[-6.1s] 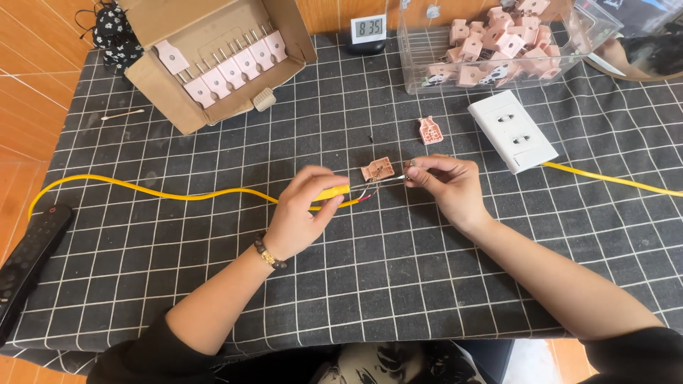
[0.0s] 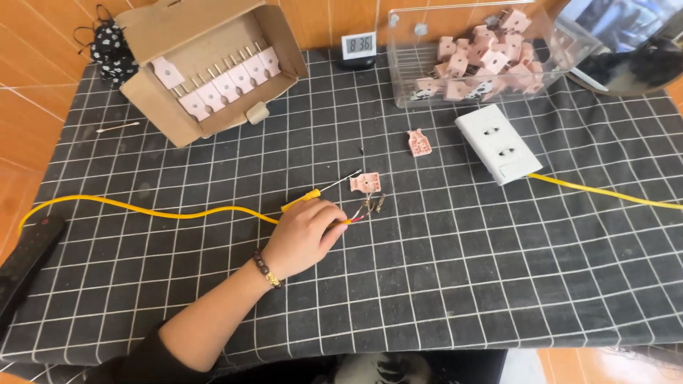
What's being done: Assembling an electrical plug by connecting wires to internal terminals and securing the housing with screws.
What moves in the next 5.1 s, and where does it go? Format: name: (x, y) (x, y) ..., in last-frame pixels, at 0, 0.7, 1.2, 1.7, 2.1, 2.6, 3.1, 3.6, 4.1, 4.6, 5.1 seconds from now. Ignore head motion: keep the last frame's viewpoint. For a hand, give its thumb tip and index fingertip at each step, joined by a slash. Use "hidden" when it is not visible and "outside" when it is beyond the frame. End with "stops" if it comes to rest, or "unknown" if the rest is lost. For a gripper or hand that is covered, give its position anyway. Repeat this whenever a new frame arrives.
metal plug pin: (371, 191) (368, 191) (366, 193) (364, 190) (366, 184) (368, 184) (366, 183) (363, 180) (363, 181) (362, 181) (359, 177)
metal plug pin: (381, 203) (381, 203) (381, 203) hidden hidden hidden (378, 177) (382, 175) (377, 185) stops

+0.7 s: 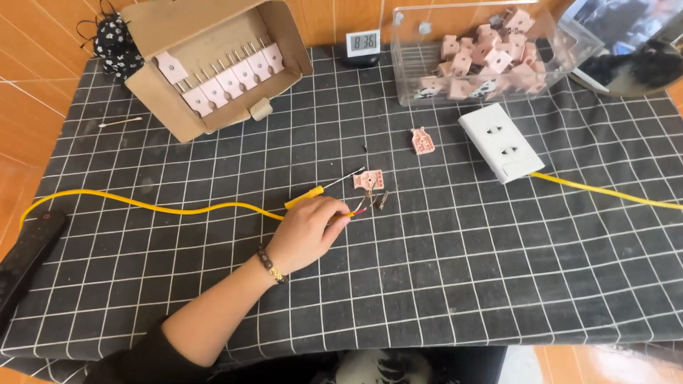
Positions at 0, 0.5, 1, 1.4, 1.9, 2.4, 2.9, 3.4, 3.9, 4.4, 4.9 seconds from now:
metal plug pin: (374, 186) (371, 187) (370, 185) (372, 179) (373, 178) (372, 177) (369, 174) (369, 175) (368, 175) (366, 170) (369, 162)
metal plug pin: (383, 199) (383, 199) hidden hidden hidden (381, 173) (386, 171) (380, 180) stops
left hand: (344, 219)/(348, 213) (347, 220)/(349, 211) (346, 218)/(350, 211) (345, 220)/(349, 211) (346, 220)/(349, 210) (347, 219)/(349, 210) (346, 217)/(348, 208) (347, 218)/(349, 208) (347, 216)/(348, 207) (342, 209)/(345, 202) (334, 197)/(334, 188)

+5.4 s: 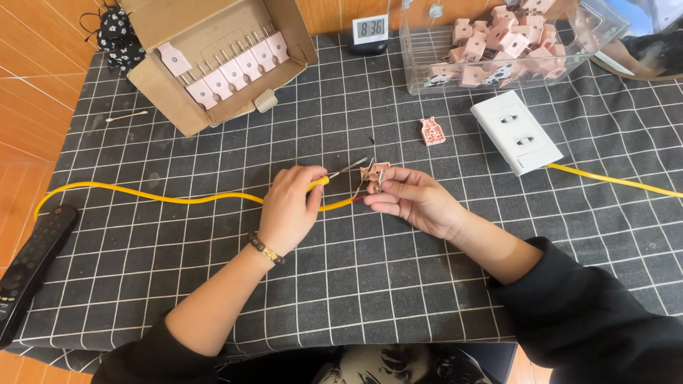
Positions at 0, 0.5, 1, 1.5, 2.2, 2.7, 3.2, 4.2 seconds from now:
yellow-handled screwdriver: (324, 179) (321, 160) (321, 186) (321, 185) (323, 185) (323, 183) (324, 183) (305, 174)
left hand: (319, 187)/(325, 172) (317, 172)/(314, 156) (313, 181)/(314, 182) (308, 176)/(311, 185) (310, 176)/(317, 178) (314, 182)/(321, 181) (317, 184)/(323, 171) (344, 205)/(347, 198)
right hand: (384, 183)/(375, 181) (389, 176)/(380, 170) (394, 173)/(387, 168) (391, 174)/(386, 169) (388, 174)/(386, 168) (387, 175)/(385, 169) (388, 173)/(385, 168) (377, 187)/(376, 183)

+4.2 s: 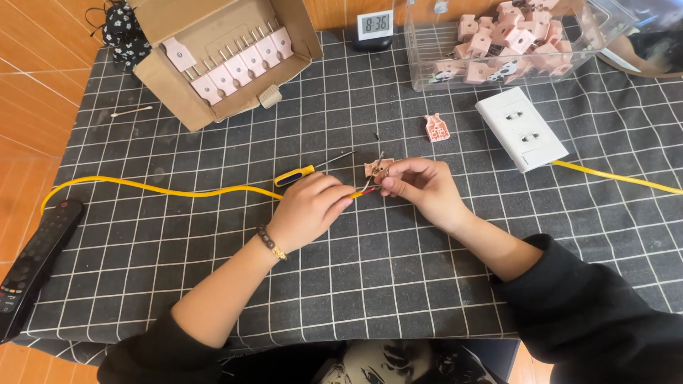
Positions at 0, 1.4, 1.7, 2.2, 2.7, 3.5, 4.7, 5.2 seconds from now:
yellow electrical cable: (196, 194) (195, 198) (196, 198) (199, 201) (199, 208) (197, 211) (194, 222) (195, 224)
pink plug housing half: (437, 128) (409, 155) (414, 149) (405, 159) (390, 175) (385, 184) (366, 209) (365, 211)
metal plug pin: (379, 162) (372, 155) (371, 152) (362, 150) (383, 170) (380, 169) (360, 194) (361, 194)
metal plug pin: (385, 177) (377, 155) (378, 152) (369, 147) (391, 165) (389, 165) (370, 190) (371, 189)
left hand: (349, 199)/(352, 192) (347, 196)/(353, 188) (347, 195)/(353, 188) (347, 199)/(353, 192) (354, 205)/(372, 188) (347, 203)/(371, 189) (355, 197)/(362, 189) (356, 196)/(362, 185)
right hand: (382, 181)/(382, 177) (408, 164)/(418, 144) (425, 155)/(405, 134) (398, 163)/(398, 129) (378, 183)/(373, 162) (380, 178)/(372, 169) (354, 205)/(344, 202) (352, 208)/(344, 210)

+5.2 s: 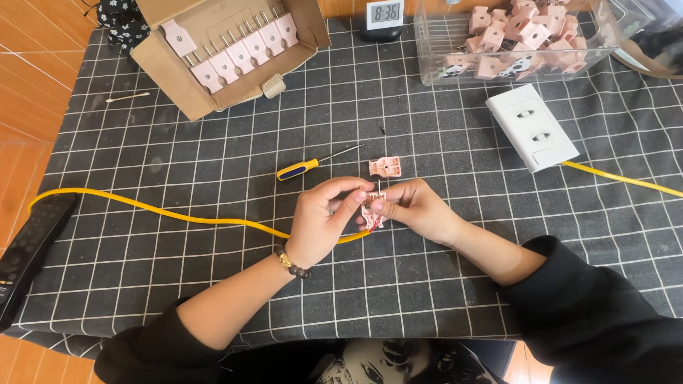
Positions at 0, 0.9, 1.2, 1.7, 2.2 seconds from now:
pink plug housing half: (374, 210) (375, 209) (371, 213) (370, 216) (387, 185)
metal plug pin: (369, 193) (371, 193) (375, 187) (380, 177) (385, 168)
metal plug pin: (380, 188) (382, 188) (377, 193) (387, 182) (397, 170)
left hand: (364, 194)/(371, 183) (367, 199)/(373, 189) (365, 196)/(371, 186) (368, 195)/(374, 183) (370, 210)/(373, 202)
right hand: (360, 206)/(351, 208) (361, 206)/(353, 209) (361, 213)/(357, 214) (364, 216)/(361, 217) (390, 176)/(374, 183)

